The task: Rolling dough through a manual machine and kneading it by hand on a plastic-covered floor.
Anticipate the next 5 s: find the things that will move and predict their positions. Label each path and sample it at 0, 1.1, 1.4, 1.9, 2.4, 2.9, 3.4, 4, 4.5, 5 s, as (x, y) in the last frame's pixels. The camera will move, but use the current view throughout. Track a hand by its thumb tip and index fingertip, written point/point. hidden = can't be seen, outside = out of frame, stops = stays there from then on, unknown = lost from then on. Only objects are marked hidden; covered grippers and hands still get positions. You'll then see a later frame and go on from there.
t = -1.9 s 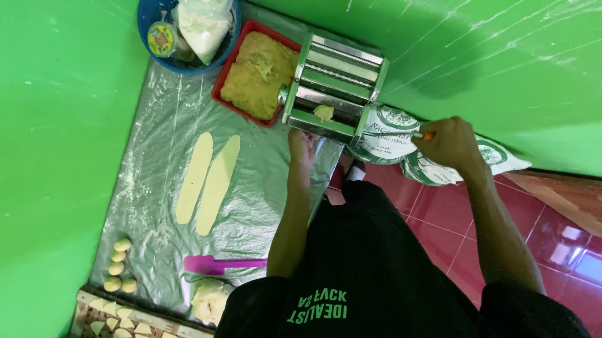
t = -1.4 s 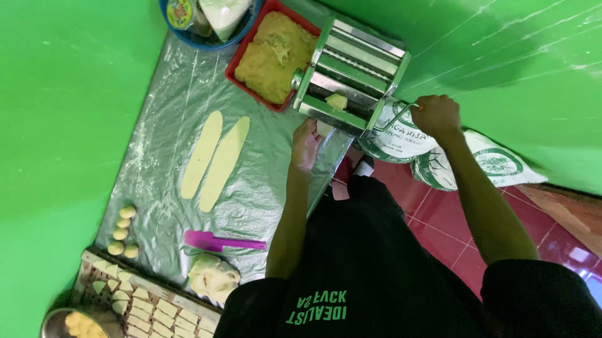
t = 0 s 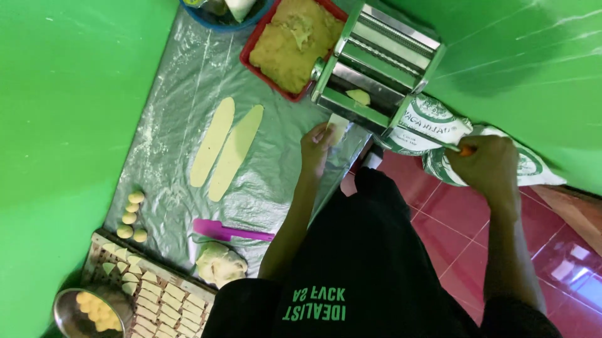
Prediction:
crank handle with orange grip: (468, 150) (420, 125) (413, 151) (421, 163) (482, 87) (435, 79) (402, 125) (434, 122) (439, 67) (433, 81)
pale yellow dough piece: (338, 126) (342, 121) (341, 122) (336, 120) (338, 111) (337, 108) (332, 115) stops
left hand: (332, 129)/(334, 124) (333, 132)/(331, 128) (332, 132)/(331, 128) (332, 137)/(327, 127) (328, 137)/(327, 127) (331, 134)/(329, 132) (323, 137)/(321, 136) (321, 141)/(320, 138) (321, 147)/(320, 144) (319, 154)/(315, 151)
right hand: (454, 152)/(461, 155) (414, 129)/(420, 132) (406, 153)/(411, 148) (408, 167)/(417, 166) (468, 92)/(477, 96) (429, 85)/(432, 90) (397, 129)/(406, 132) (421, 130)/(427, 130) (424, 68)/(438, 73) (435, 100)/(448, 85)

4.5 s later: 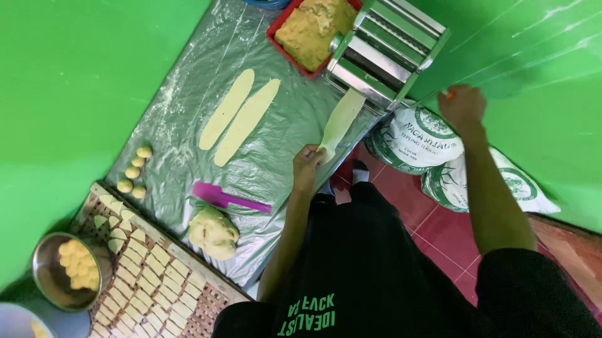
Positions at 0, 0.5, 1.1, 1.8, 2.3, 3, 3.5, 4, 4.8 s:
crank handle with orange grip: (451, 95) (422, 108) stops
pale yellow dough piece: (341, 121) (340, 121) (316, 145) (269, 131) (267, 128) (263, 129) (253, 125) stops
left hand: (325, 150)/(324, 147) (320, 157)/(317, 154) (301, 174)/(300, 166) (252, 164)/(248, 160) (242, 163)/(234, 161) (235, 168)/(228, 166) (252, 164)/(243, 156) (280, 148)/(257, 144) (271, 174)/(252, 168)
right hand: (437, 93)/(448, 101) (442, 126)/(457, 114) (337, 117)/(322, 123) (287, 89)/(281, 90) (287, 83)/(282, 83) (285, 84)/(280, 82) (284, 92)/(273, 87) (291, 118)/(278, 99) (286, 106)/(276, 89)

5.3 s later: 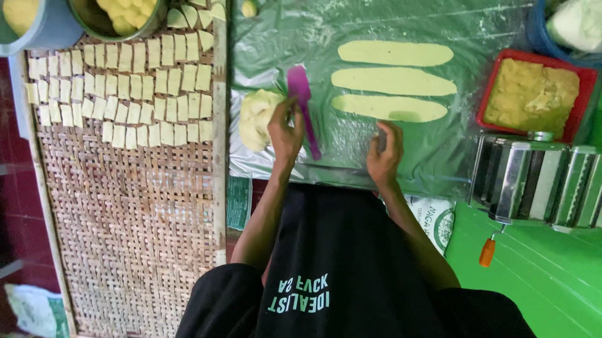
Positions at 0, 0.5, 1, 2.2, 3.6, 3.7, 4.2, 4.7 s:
small pale yellow dough piece: (249, 8) (249, 8) (249, 8) (278, 80) (287, 112) stops
left hand: (297, 108)/(298, 96) (274, 75)/(273, 71) (272, 76)/(273, 84) (287, 83)/(293, 85) (302, 109)/(296, 122) (302, 106)/(302, 118) (310, 120)/(306, 122) (311, 116)/(300, 122)
right hand: (378, 133)/(376, 122) (293, 70)/(292, 65) (277, 30)/(282, 16) (281, 91)/(286, 72) (283, 115)/(271, 88) (285, 114)/(271, 90) (282, 109)/(274, 83) (276, 106)/(270, 83)

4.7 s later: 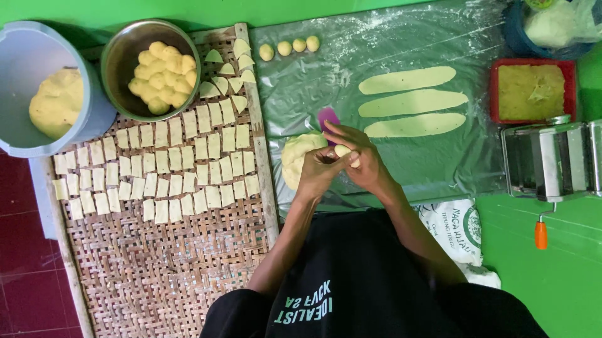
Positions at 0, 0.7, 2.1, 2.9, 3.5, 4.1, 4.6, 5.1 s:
small pale yellow dough piece: (347, 155) (347, 158) (347, 156) (345, 160) (347, 162) (383, 185) (445, 248) (472, 261)
left hand: (354, 157)/(344, 163) (347, 150)/(347, 153) (356, 171)/(346, 163) (349, 159)/(345, 160) (345, 154)/(348, 162) (404, 193)/(396, 181) (461, 260)/(458, 247) (514, 287)/(505, 275)
right hand: (332, 152)/(324, 133) (331, 157)/(322, 132) (331, 160)/(329, 131) (338, 158)/(328, 130) (338, 160)/(329, 136) (390, 178)/(389, 154) (481, 254)/(499, 235) (498, 292)/(497, 282)

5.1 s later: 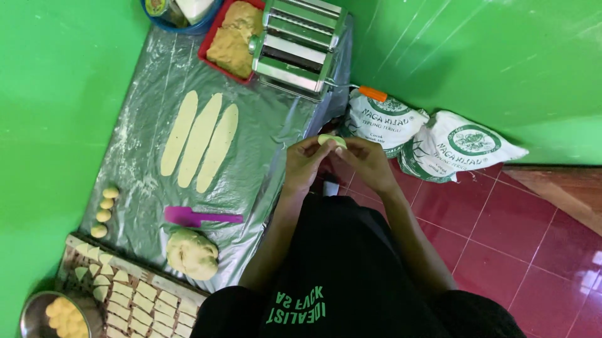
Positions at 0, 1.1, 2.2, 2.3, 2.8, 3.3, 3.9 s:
crank handle with orange grip: (373, 94) (373, 94) (373, 94) (367, 88) (357, 123) (371, 124) (397, 68)
small pale yellow dough piece: (332, 141) (298, 55) (291, 35) (291, 37) (292, 38) (289, 42) (302, 48)
left hand: (336, 141)/(331, 136) (300, 52)/(298, 46) (300, 45)/(298, 34) (299, 48)/(298, 37) (297, 48)/(298, 39) (296, 49)/(296, 40) (306, 57)/(305, 46)
right hand: (339, 152)/(336, 145) (307, 73)/(306, 61) (357, 96)/(361, 74) (357, 103)/(363, 74) (351, 124)/(357, 121) (358, 123)/(364, 123) (389, 63)/(398, 64)

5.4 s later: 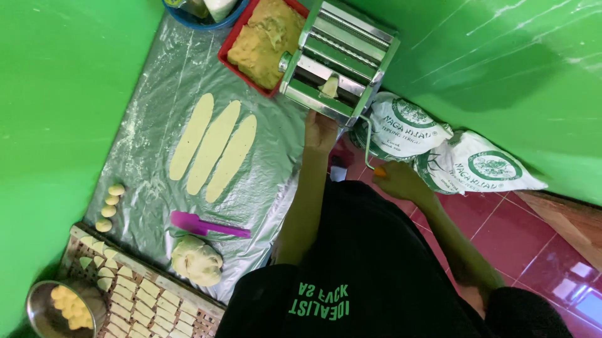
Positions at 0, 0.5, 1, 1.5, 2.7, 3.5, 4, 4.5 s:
crank handle with orange grip: (381, 173) (417, 149) (430, 99) (390, 124) (423, 126) (410, 95) (383, 131) (398, 149)
small pale yellow dough piece: (330, 87) (330, 87) (330, 87) (330, 87) (320, 98) (317, 110) stops
left hand: (313, 106)/(319, 99) (314, 111)/(314, 105) (321, 113)/(316, 106) (315, 108)/(312, 103) (313, 108)/(310, 102) (313, 111)/(311, 107) (305, 112)/(303, 107) (309, 115)/(305, 111)
right hand: (372, 178)/(383, 180) (404, 157)/(407, 153) (420, 100)/(433, 105) (384, 129)/(395, 129) (411, 131)/(423, 138) (409, 96)/(414, 99) (380, 134)/(385, 139) (387, 158)/(400, 164)

